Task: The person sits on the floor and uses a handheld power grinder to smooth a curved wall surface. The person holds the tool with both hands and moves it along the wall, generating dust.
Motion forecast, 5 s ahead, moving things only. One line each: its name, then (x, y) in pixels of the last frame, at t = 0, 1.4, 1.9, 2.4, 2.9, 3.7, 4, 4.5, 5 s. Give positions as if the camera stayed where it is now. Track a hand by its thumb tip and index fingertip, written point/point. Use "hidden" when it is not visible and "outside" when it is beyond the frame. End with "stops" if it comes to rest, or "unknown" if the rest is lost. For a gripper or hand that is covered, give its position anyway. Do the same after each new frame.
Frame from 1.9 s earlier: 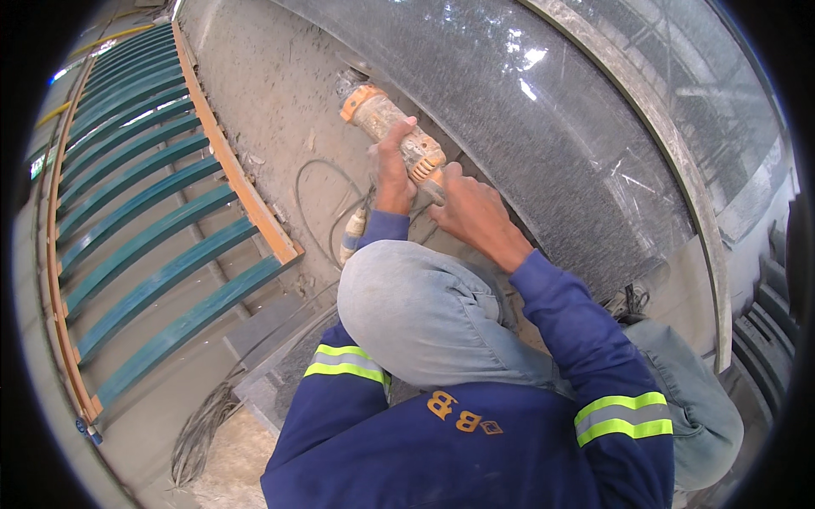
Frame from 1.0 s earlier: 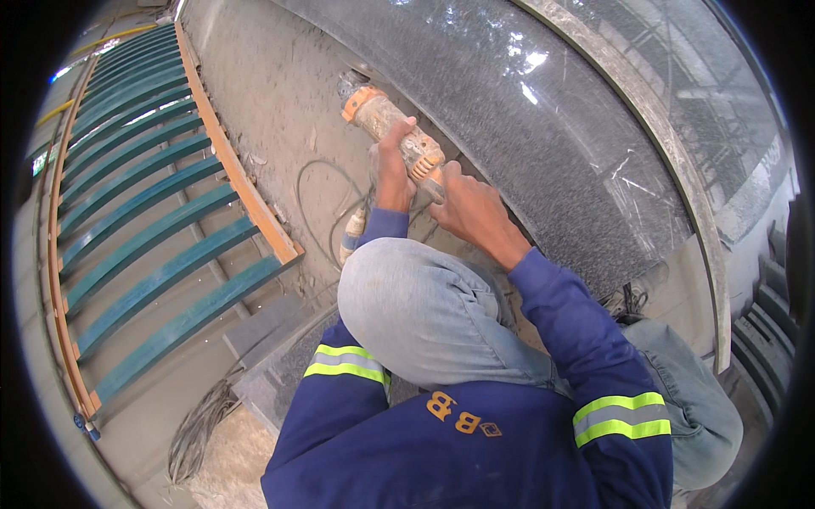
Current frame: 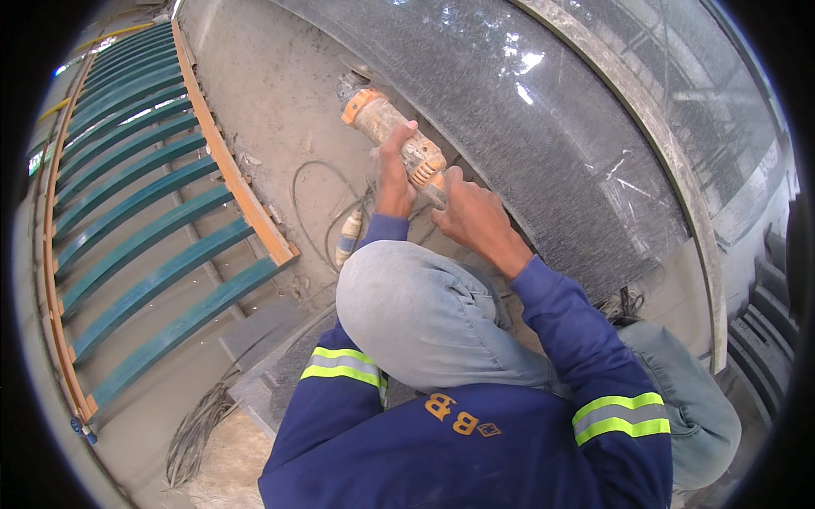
left hand: (407, 126)/(409, 129) (414, 126)/(414, 129) (413, 123)/(413, 126) (414, 123)/(413, 126) (418, 129)/(417, 131) (420, 136)/(420, 140) (414, 125)/(413, 128) (423, 137)/(423, 141) (415, 126)/(416, 128)
right hand: (443, 210)/(456, 192) (442, 211)/(459, 188) (442, 207)/(457, 186) (444, 207)/(458, 185) (445, 214)/(461, 193) (449, 223)/(464, 202) (443, 209)/(459, 188) (452, 223)/(468, 202) (446, 211)/(461, 188)

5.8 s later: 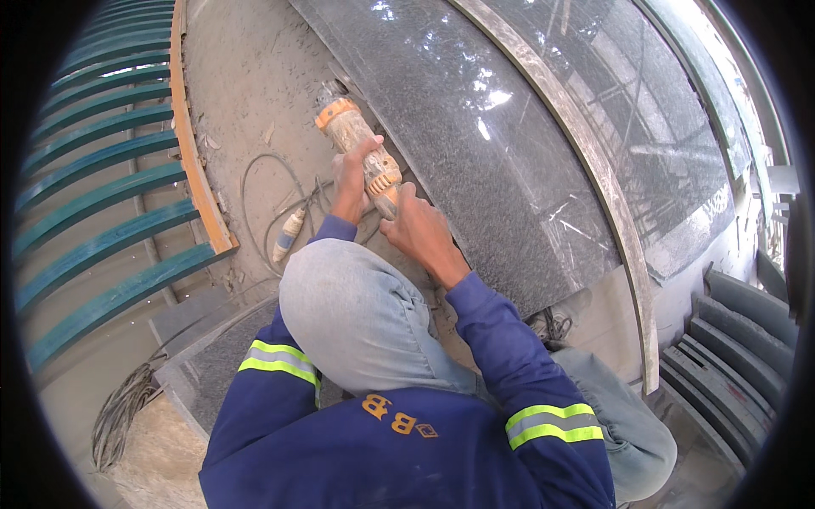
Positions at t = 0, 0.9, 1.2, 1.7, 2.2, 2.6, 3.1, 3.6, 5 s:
orange handheld power grinder: (360, 148) (366, 164) (367, 155) (365, 151) (366, 144) (362, 140) (368, 152) (369, 148) (357, 138)
left hand: (379, 140)/(377, 142) (383, 160)/(384, 162) (383, 148)/(383, 150) (384, 142)/(381, 144) (378, 134)/(379, 136) (376, 130)/(377, 132) (382, 142)/(382, 143) (383, 139)/(383, 141) (367, 128)/(370, 130)
right hand: (388, 223)/(408, 205) (394, 243)/(414, 226) (393, 231)/(412, 214) (394, 226)/(416, 206) (392, 215)/(412, 195) (388, 212)/(409, 192) (394, 226)/(418, 209) (395, 224)/(416, 205) (385, 212)/(403, 197)

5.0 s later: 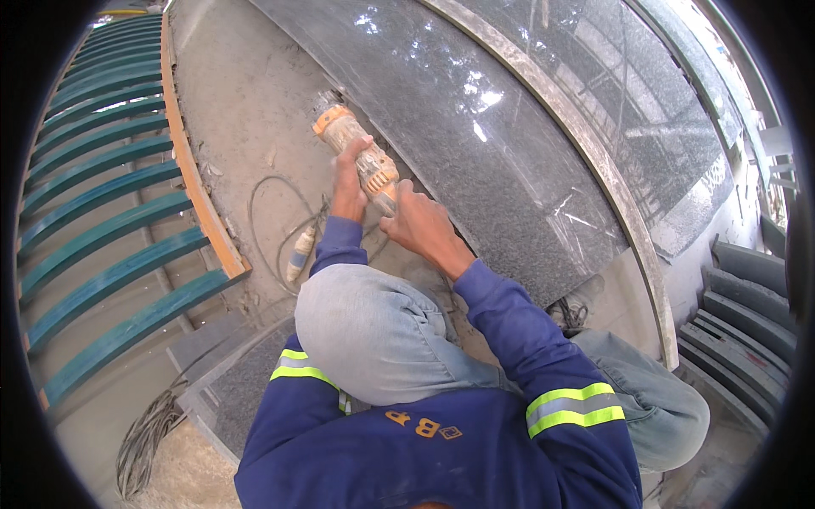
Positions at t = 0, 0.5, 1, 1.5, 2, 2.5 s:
orange handheld power grinder: (357, 151) (368, 169) (367, 169) (368, 167) (371, 174) (372, 176)
left hand: (365, 141)/(368, 142) (379, 159)/(382, 159) (378, 158)/(380, 159) (379, 158)/(381, 159) (381, 167)/(383, 167) (382, 171)/(384, 170)
right hand: (392, 221)/(408, 204) (402, 243)/(421, 222) (392, 237)/(416, 215) (398, 236)/(417, 221) (396, 248)/(420, 233) (397, 249)/(423, 236)

